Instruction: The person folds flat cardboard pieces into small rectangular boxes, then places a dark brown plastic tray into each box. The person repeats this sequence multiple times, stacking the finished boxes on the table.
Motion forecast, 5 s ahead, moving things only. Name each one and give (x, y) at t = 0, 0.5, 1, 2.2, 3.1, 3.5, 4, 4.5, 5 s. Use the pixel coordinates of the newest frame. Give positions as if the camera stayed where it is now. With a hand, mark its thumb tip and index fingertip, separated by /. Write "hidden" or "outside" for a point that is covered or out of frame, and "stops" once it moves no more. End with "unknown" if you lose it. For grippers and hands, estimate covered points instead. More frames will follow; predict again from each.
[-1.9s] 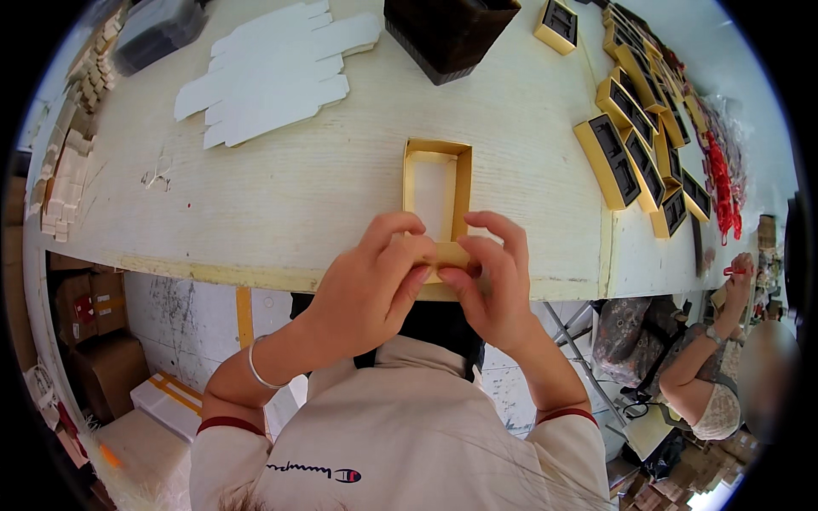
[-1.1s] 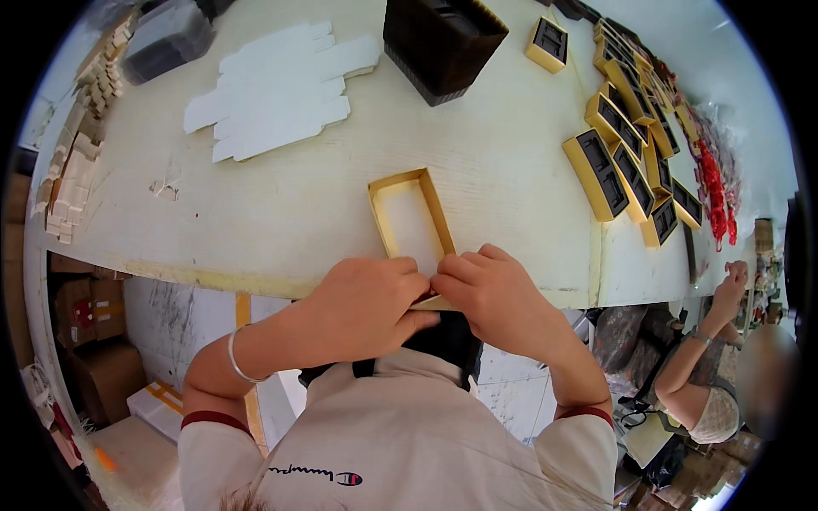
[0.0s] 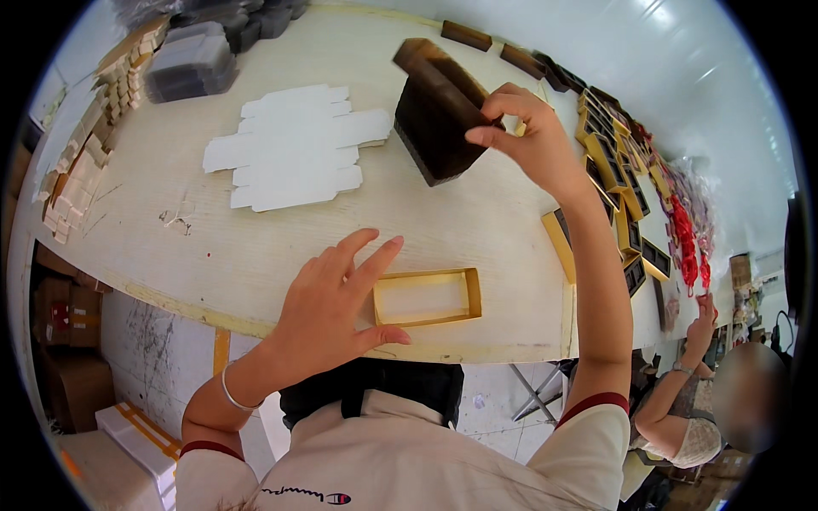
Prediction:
gold cardboard box: (427, 296) (427, 296) (427, 296) (432, 283) (562, 254) (542, 255) stops
dark brown plastic tray: (447, 84) (450, 315) (434, 298) (431, 280) (566, 250) (548, 252) stops
gold cardboard box folded from white blank: (295, 146) (295, 146) (295, 146) (295, 146) (295, 145) (283, 120) (390, 297) (395, 301) (409, 322)
left hand: (405, 342)/(393, 242) (400, 325)/(439, 272) (403, 343)/(410, 270) (397, 332)/(430, 268) (305, 222)/(312, 163) (213, 178)/(228, 156) (386, 361)/(393, 341) (373, 363)/(379, 344) (373, 335)/(381, 303)
right hand: (475, 126)/(483, 120) (530, 263)/(502, 268) (465, 312)/(459, 292) (471, 300)/(464, 280) (557, 281)/(575, 247) (515, 311)/(543, 265) (434, 352)/(431, 336) (427, 357)/(421, 347) (378, 401)/(378, 330)

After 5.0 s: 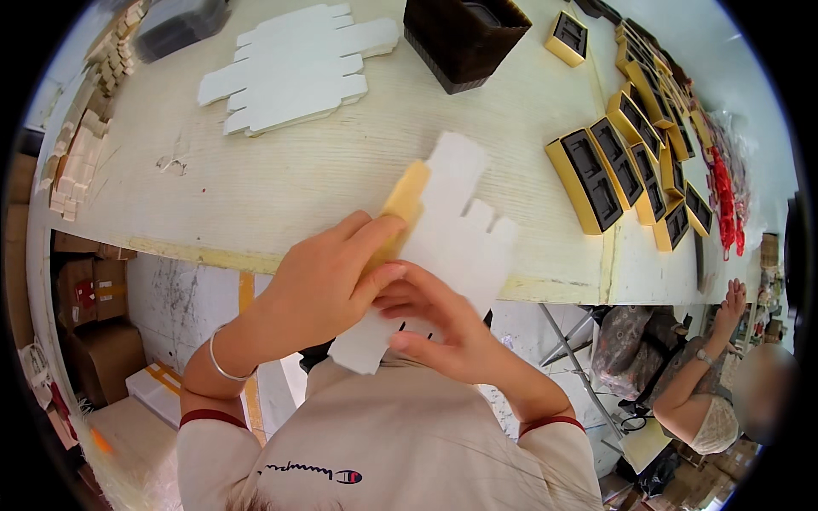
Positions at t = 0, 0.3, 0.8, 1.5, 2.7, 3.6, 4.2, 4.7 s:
gold cardboard box folded from white blank: (428, 249) (425, 267) (428, 249) (429, 251) (431, 216) (433, 205) (438, 206) (456, 225)
left hand: (387, 265)/(395, 227) (385, 246)/(413, 226) (394, 233)/(416, 226) (370, 304)/(401, 278) (424, 282)/(419, 275) (409, 283)/(416, 269) (391, 282)/(398, 273) (390, 266)/(400, 253)
right hand: (391, 344)/(391, 259) (459, 334)/(451, 316) (430, 305)/(421, 285) (458, 274)/(461, 260) (454, 310)/(436, 289) (443, 289)/(440, 264) (442, 291)/(431, 270) (443, 280)/(449, 254)

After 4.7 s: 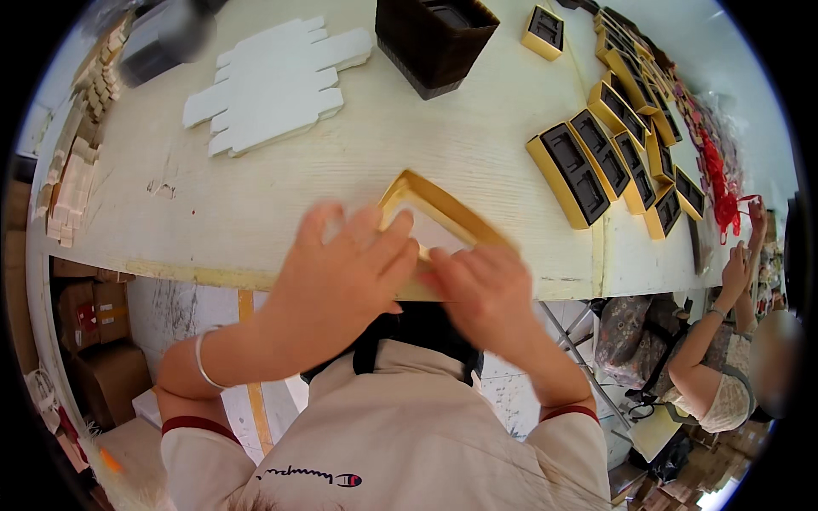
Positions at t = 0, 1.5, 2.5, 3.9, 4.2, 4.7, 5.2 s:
gold cardboard box folded from white blank: (435, 233) (417, 218) (414, 216) (416, 205) (407, 213) (400, 228) (405, 239)
left hand: (376, 276)/(384, 262) (413, 281)/(409, 279) (408, 290)/(411, 275) (388, 277)/(395, 268) (393, 269)/(400, 256) (394, 171)/(394, 168) (356, 261)/(381, 197)
right hand: (432, 285)/(434, 260) (450, 301)/(431, 270) (438, 273)/(441, 242) (433, 273)/(429, 264) (444, 284)/(444, 276) (451, 285)/(454, 279) (493, 240)/(467, 208)

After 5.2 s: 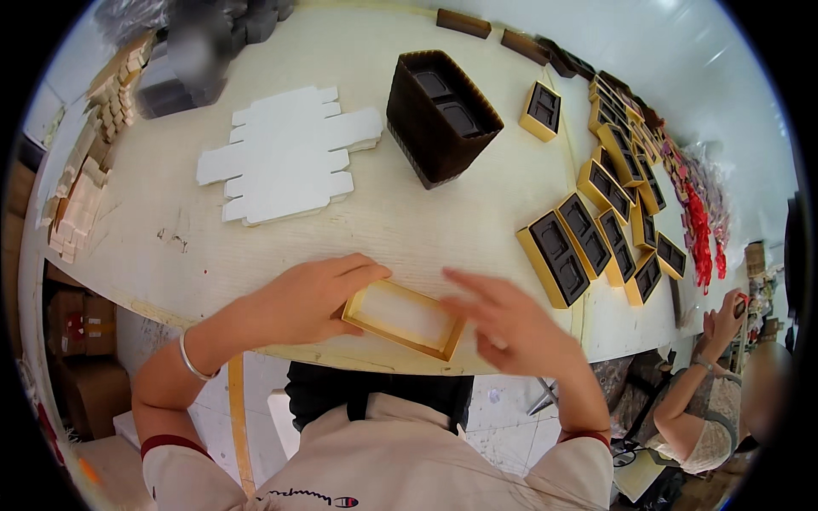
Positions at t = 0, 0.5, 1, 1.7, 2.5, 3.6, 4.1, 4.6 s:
gold cardboard box: (553, 259) (553, 259) (553, 259) (553, 259) (553, 259) (553, 259) (572, 247) (684, 166)
dark brown plastic tray: (560, 255) (560, 255) (560, 255) (560, 255) (560, 255) (560, 255) (576, 244) (687, 164)
gold cardboard box folded from white blank: (404, 317) (416, 304) (416, 304) (416, 304) (415, 306) (454, 302) (541, 270) (653, 176)
dark brown plastic tray: (449, 96) (456, 84) (453, 79) (434, 324) (417, 295) (451, 297) (547, 263) (657, 172)
left hand: (358, 331)/(386, 277) (376, 342)/(374, 241) (384, 345)/(406, 271) (383, 358)/(408, 300) (378, 326)/(399, 289) (369, 337)/(405, 292) (283, 221)/(285, 177) (265, 216)/(273, 185)
right hand: (482, 322)/(462, 296) (453, 115)/(476, 129) (460, 104)/(475, 110) (495, 277)/(470, 280) (459, 318)/(459, 301) (462, 334)/(468, 296) (539, 299)/(550, 268) (641, 202)/(662, 172)

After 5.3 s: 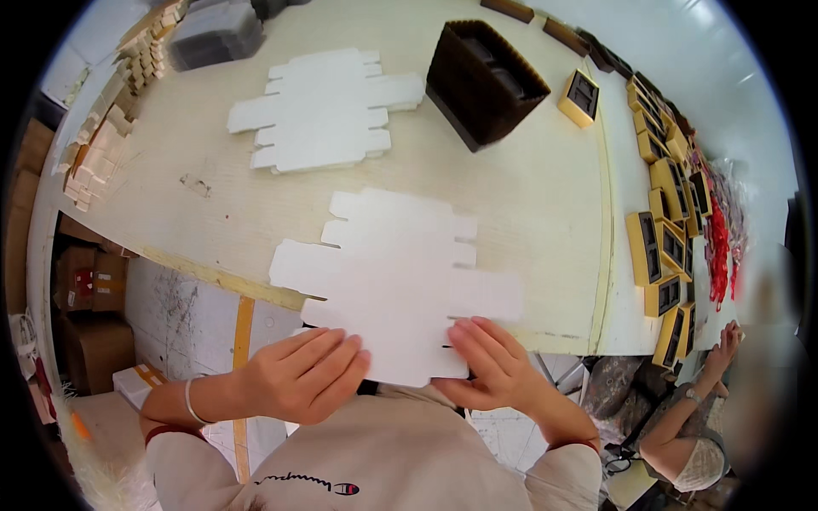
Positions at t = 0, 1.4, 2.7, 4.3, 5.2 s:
gold cardboard box folded from white blank: (394, 284) (436, 263) (432, 287) (469, 264) (465, 273)
left hand: (345, 353)/(359, 342) (406, 315)/(410, 292) (412, 290)/(422, 272) (461, 331)/(454, 309) (449, 357)/(460, 316)
right hand: (438, 370)/(433, 372) (435, 331)/(439, 280) (427, 307)/(431, 301) (473, 328)/(475, 301) (468, 337)/(480, 313)

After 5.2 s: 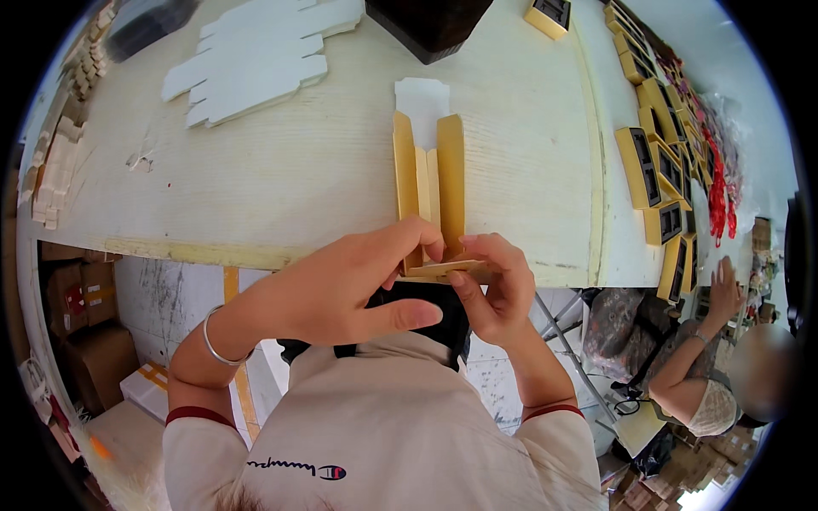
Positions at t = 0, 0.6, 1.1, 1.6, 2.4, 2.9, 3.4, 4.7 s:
gold cardboard box folded from white blank: (429, 198) (431, 190) (444, 188) (431, 179) (417, 192) (426, 187) (427, 179) (404, 171)
left hand: (422, 301)/(430, 250) (401, 268)/(407, 262) (386, 281)/(399, 271) (381, 238)/(402, 196) (405, 262)/(404, 251) (411, 260)/(414, 259) (409, 242)/(417, 217) (399, 253)/(404, 221)
right hand: (445, 274)/(453, 244) (443, 275)/(439, 251) (448, 282)/(447, 275) (436, 253)/(446, 241) (436, 258)/(451, 255) (461, 293)/(440, 277) (437, 255)/(449, 240) (431, 250)/(421, 199)

